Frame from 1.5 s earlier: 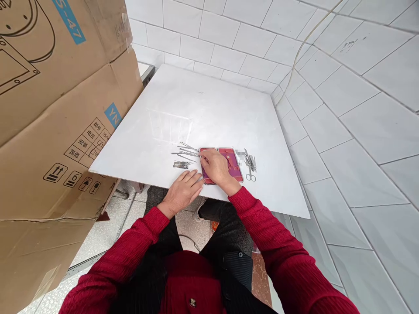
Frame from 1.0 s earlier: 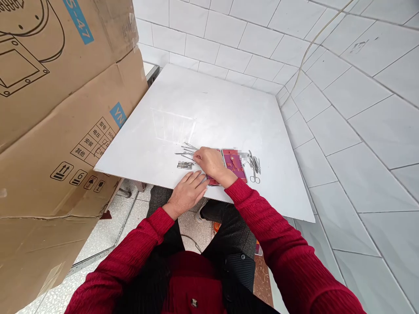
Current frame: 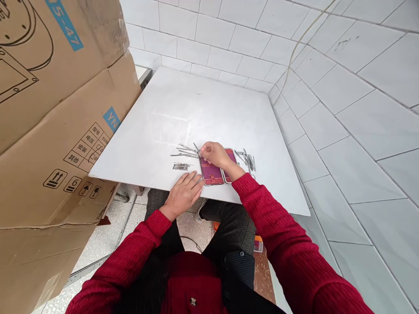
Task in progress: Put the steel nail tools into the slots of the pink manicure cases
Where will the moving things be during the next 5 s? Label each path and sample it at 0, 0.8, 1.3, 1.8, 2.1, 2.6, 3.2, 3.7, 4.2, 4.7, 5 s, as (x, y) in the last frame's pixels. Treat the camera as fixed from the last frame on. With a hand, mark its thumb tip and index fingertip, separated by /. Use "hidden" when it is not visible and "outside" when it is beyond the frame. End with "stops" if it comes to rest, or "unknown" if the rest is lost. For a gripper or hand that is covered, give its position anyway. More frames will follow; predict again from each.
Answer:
slim steel nail tool: (198, 149) (203, 155) (203, 156) (204, 159) stops
flat steel nail tool: (188, 152) (188, 152) (188, 152) (188, 152) (188, 152) (188, 152) (188, 152) (186, 151) (207, 152) (205, 153) (204, 156)
right hand: (202, 154)/(199, 153) (205, 155)/(200, 146) (208, 151)/(202, 151) (208, 156)/(202, 155) (209, 157)/(203, 157) (195, 152)/(195, 157) (189, 154)/(190, 158) (192, 154)/(190, 155) (207, 152)/(206, 144) (205, 152)/(204, 145) (206, 152)/(203, 150)

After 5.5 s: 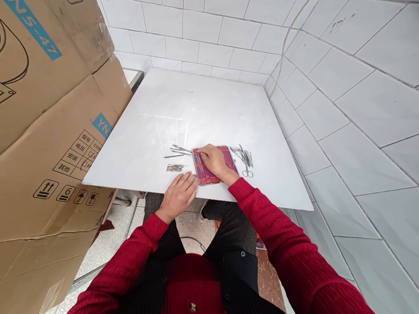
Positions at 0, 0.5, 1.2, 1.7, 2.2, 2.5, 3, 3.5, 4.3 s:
long steel nail file: (173, 156) (173, 156) (173, 156) (173, 156) (173, 159) (174, 160) (188, 148) (201, 155) (202, 154)
right hand: (203, 153)/(196, 152) (201, 155)/(198, 157) (176, 155)/(177, 159) (174, 156)/(174, 156) (175, 158)/(175, 158) (175, 161)/(175, 159) (190, 150)/(189, 151) (200, 155)/(198, 148) (203, 155)/(202, 156)

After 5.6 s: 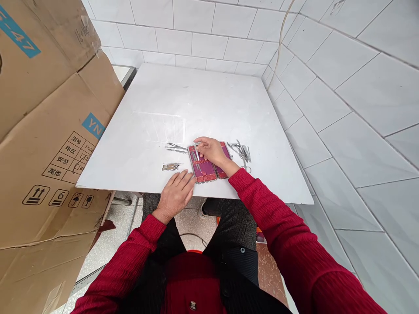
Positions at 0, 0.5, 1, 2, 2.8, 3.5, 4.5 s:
thin steel nail pick: (176, 148) (176, 148) (176, 148) (178, 151) (200, 145) (199, 152) (198, 157)
right hand: (196, 148)/(193, 144) (201, 148)/(192, 149) (199, 152)/(193, 151) (184, 154)/(183, 154) (201, 152)/(197, 134) (198, 151)/(195, 141) (202, 149)/(193, 149)

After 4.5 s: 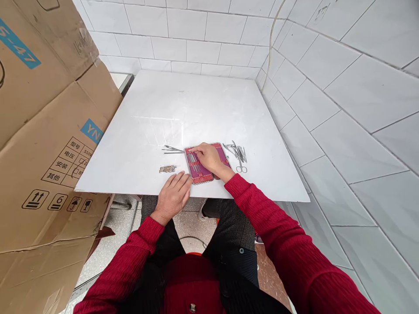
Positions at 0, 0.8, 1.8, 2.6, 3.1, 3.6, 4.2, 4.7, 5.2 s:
small steel nail tool: (170, 166) (170, 166) (173, 166) (191, 147) (199, 150) (197, 154) (196, 157) (198, 164) (198, 165)
right hand: (198, 151)/(190, 151) (199, 171)/(194, 164) (179, 162)/(179, 166) (193, 153)/(187, 147) (200, 155)/(193, 140) (198, 154)/(191, 146) (198, 155)/(192, 156) (203, 172)/(197, 162) (201, 172)/(196, 163)

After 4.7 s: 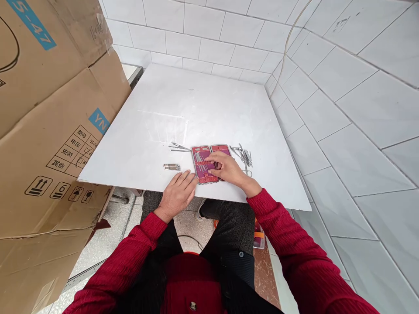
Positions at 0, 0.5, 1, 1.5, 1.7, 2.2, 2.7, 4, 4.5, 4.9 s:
steel cuticle pusher: (180, 147) (180, 147) (180, 147) (180, 147) (180, 147) (180, 147) (178, 149) (209, 153) stops
right hand: (209, 172)/(203, 162) (207, 172)/(203, 163) (212, 169)/(206, 168) (213, 171)/(207, 171) (212, 168)/(206, 169) (195, 157)/(191, 158) (180, 150)/(180, 153) (207, 153)/(206, 144) (206, 148)/(205, 139) (203, 149)/(202, 143)

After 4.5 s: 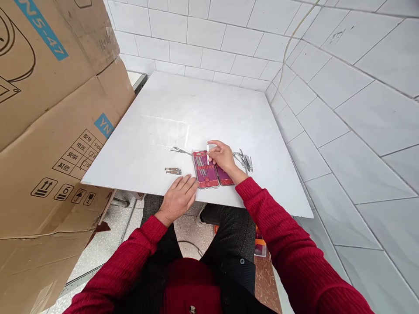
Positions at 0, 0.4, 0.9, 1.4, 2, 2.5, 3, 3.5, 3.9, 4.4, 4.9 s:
steel cuticle pusher: (208, 155) (206, 157) (206, 160) (206, 162) stops
right hand: (206, 152)/(206, 144) (204, 153)/(203, 147) (209, 152)/(203, 152) (210, 158)/(204, 158) (209, 163)/(204, 159) (206, 166)/(200, 164) (209, 165)/(202, 165) (209, 165)/(199, 162) (212, 170)/(205, 167) stops

